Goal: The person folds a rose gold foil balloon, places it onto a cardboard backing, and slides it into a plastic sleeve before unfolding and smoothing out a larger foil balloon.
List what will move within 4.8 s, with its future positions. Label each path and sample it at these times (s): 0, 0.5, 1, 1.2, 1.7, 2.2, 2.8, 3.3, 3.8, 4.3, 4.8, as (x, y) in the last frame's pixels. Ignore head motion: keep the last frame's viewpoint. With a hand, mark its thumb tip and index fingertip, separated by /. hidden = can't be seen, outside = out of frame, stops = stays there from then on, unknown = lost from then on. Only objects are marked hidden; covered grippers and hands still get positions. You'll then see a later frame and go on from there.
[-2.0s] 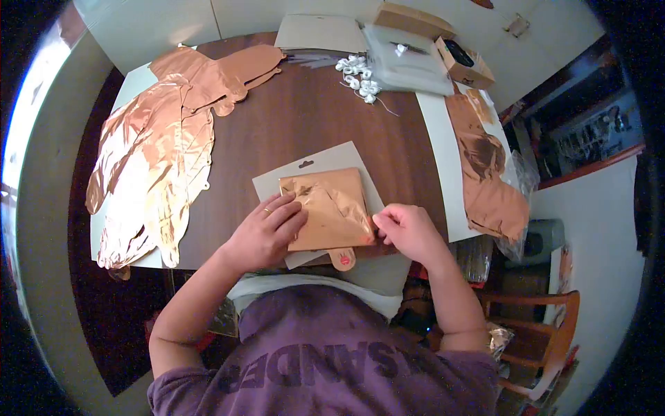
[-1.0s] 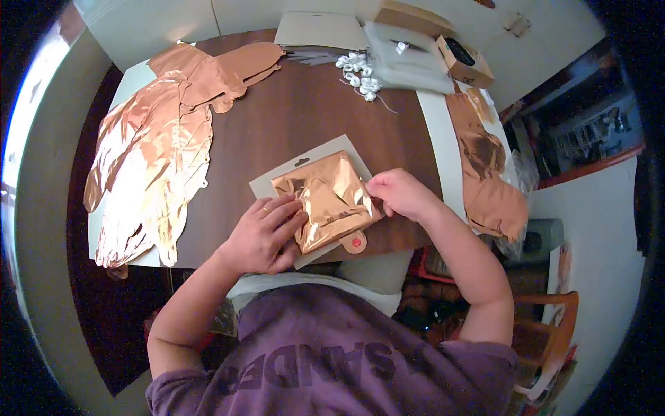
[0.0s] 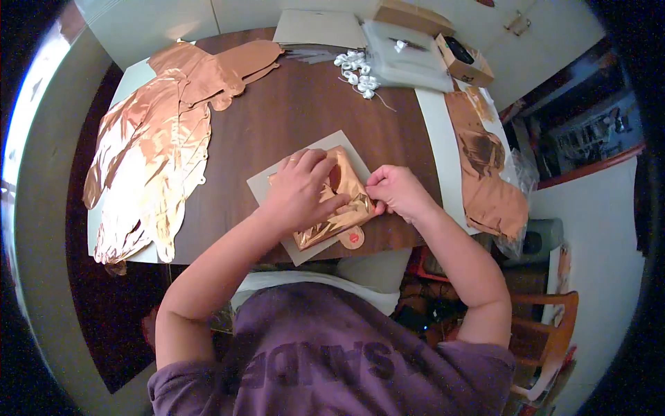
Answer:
cardboard backing card: (316, 193) (316, 193) (317, 194) (316, 195) (317, 195) (321, 196) (321, 196) (321, 196) (319, 200) (325, 203) (324, 204)
left hand: (343, 201)/(336, 162) (351, 191)/(340, 150) (350, 188)/(337, 150) (350, 185)/(336, 150) (346, 182)/(342, 148) (355, 183)/(362, 177) (353, 175)/(349, 169) (352, 175)/(352, 169) (322, 158)/(308, 156) (339, 158)/(327, 163) (336, 152)/(332, 144)
right hand: (364, 189)/(367, 186) (363, 186)/(364, 185) (374, 207)/(375, 209) (369, 205)/(371, 208) (367, 196)/(371, 201) (367, 194)/(371, 200) (367, 189)/(368, 196) (354, 182)/(359, 186) (350, 183)/(353, 186) (364, 194)/(365, 195) (365, 195)/(368, 196)

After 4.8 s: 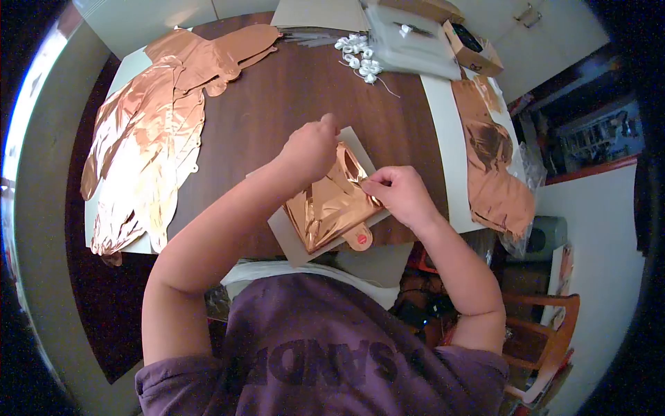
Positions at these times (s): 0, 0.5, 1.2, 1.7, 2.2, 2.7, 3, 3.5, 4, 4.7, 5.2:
folded rose gold foil balloon: (326, 198) (327, 201) (331, 197) (337, 192) (342, 187) (335, 192) (326, 192) (312, 195) (320, 197) (314, 199) (313, 198)
left hand: (335, 139)/(330, 130) (330, 152)/(325, 142) (351, 196)/(326, 148) (350, 191)/(327, 148) (353, 187)/(327, 148) (347, 191)/(329, 145) (329, 203)/(313, 150) (313, 219)/(285, 167) (349, 202)/(332, 149) (291, 230)/(278, 177) (297, 288)/(305, 239)
right hand: (364, 185)/(368, 186) (359, 184)/(364, 190) (361, 185)/(365, 185) (364, 189)/(363, 178) (367, 185)/(362, 163) (336, 179)/(339, 142) (333, 185)/(336, 143) stops

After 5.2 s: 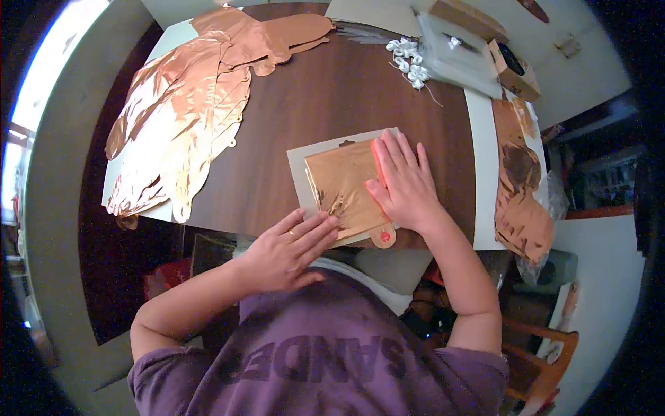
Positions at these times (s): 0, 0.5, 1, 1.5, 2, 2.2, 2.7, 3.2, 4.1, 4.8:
folded rose gold foil balloon: (350, 191) (351, 189) (351, 188) (365, 197) (348, 188) (348, 188) (353, 188) (354, 184) (340, 186) (346, 197)
left hand: (319, 279)/(336, 231) (326, 210)/(313, 166) (322, 200)/(314, 162) (380, 213)/(366, 160) (341, 212)/(318, 157) (342, 208)/(318, 153) (352, 208)/(342, 152) (351, 206)/(337, 150) (333, 250)/(343, 183) (317, 243)/(329, 222)

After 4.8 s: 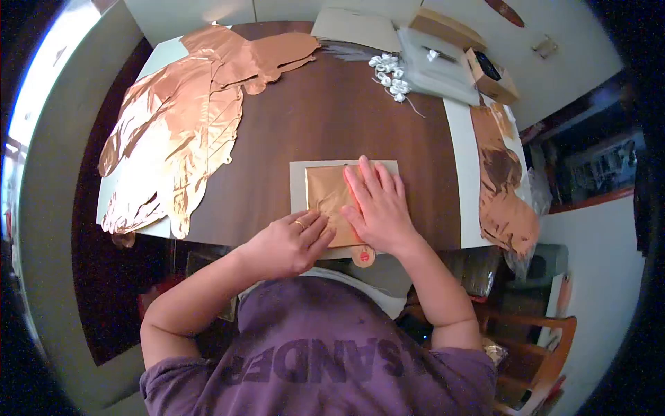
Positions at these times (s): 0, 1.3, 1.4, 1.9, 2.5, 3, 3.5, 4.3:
folded rose gold foil balloon: (339, 206) (353, 200) (355, 198) (360, 205) (361, 197) (350, 206) (356, 230) (376, 233)
cardboard backing card: (344, 208) (348, 215) (348, 215) (348, 215) (348, 215) (350, 209) (354, 230) (363, 233)
small white ribbon coil: hidden (402, 268) (377, 231) hidden hidden hidden hidden hidden
left hand: (314, 251)/(325, 230) (313, 217)/(328, 198) (321, 203)/(333, 187) (321, 204)/(341, 184) (319, 214)/(336, 203) (323, 259)/(338, 211) (351, 265)/(355, 198) (368, 268)/(365, 201)
right hand: (347, 210)/(352, 168) (404, 265)/(406, 258) (377, 243)/(382, 225) (373, 262)/(368, 235) (376, 199)/(407, 167) (358, 196)/(370, 161) (362, 224)/(380, 186) (381, 280)/(374, 277)

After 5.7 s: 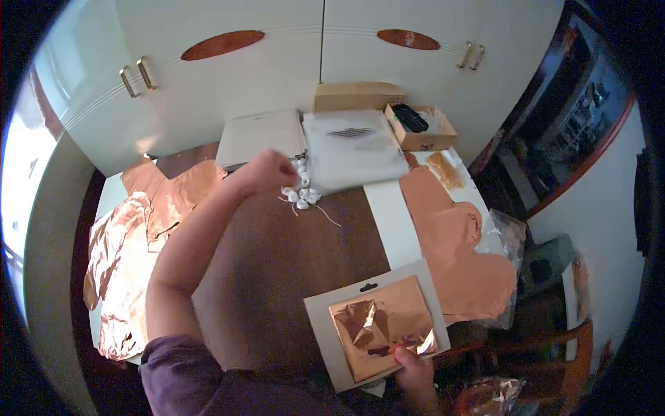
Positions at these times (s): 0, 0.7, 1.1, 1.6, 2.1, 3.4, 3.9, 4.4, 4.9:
folded rose gold foil balloon: (382, 327) (389, 320) (391, 326) (359, 369) (315, 375) (313, 363) (314, 361) (295, 371) (288, 406)
cardboard backing card: (377, 326) (384, 318) (387, 322) (350, 369) (307, 376) (309, 363) (311, 361) (292, 370) (284, 403)
clear plastic sleeve: (353, 149) (355, 149) (357, 150) (325, 268) (289, 308) (265, 316) (296, 300) (273, 337) (281, 372)
left hand: (296, 181)/(292, 178) (345, 153)/(338, 146) (343, 148)/(337, 145) (297, 262)/(295, 251) (267, 340)/(269, 330) (282, 348)/(281, 338) (278, 368)/(278, 357) (252, 372)/(258, 361) (235, 371)/(256, 375)
right hand: (394, 351)/(392, 346) (402, 341)/(403, 334) (404, 349)/(406, 339) (389, 380)/(381, 366) (339, 385)/(329, 367) (323, 383)/(318, 378) (321, 382)/(314, 378) (304, 391)/(305, 383) (340, 369)/(326, 361)

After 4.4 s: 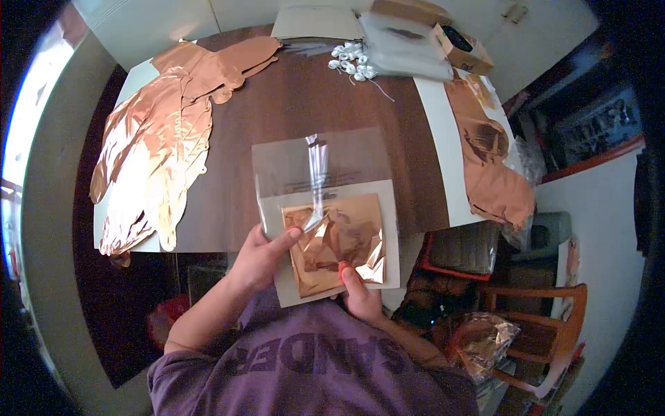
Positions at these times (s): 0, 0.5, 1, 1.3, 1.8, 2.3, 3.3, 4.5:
folded rose gold foil balloon: (335, 244) (328, 283) (321, 245) (348, 213) (335, 209) (330, 198) (326, 195) (326, 193)
cardboard backing card: (331, 243) (324, 279) (319, 240) (347, 207) (330, 204) (326, 192) stops
clear plastic sleeve: (324, 192) (327, 237) (319, 238) (347, 207) (330, 206) (326, 198) stops
thin clear plastic straw: hidden hidden hidden hidden hidden hidden (295, 50) (359, 221)
left hand: (300, 230)/(303, 221) (272, 236)/(292, 247) (286, 290)/(262, 253) (320, 272)/(312, 212) (326, 258)/(322, 204) (331, 247)/(343, 213) (327, 245)/(329, 212) (316, 243)/(331, 224)
right hand: (342, 269)/(340, 262) (392, 234)/(373, 230) (373, 278)/(370, 252) (381, 257)/(379, 240) (368, 251)/(359, 250) (385, 259)/(387, 264) (300, 57)/(302, 52) (377, 226)/(379, 216)

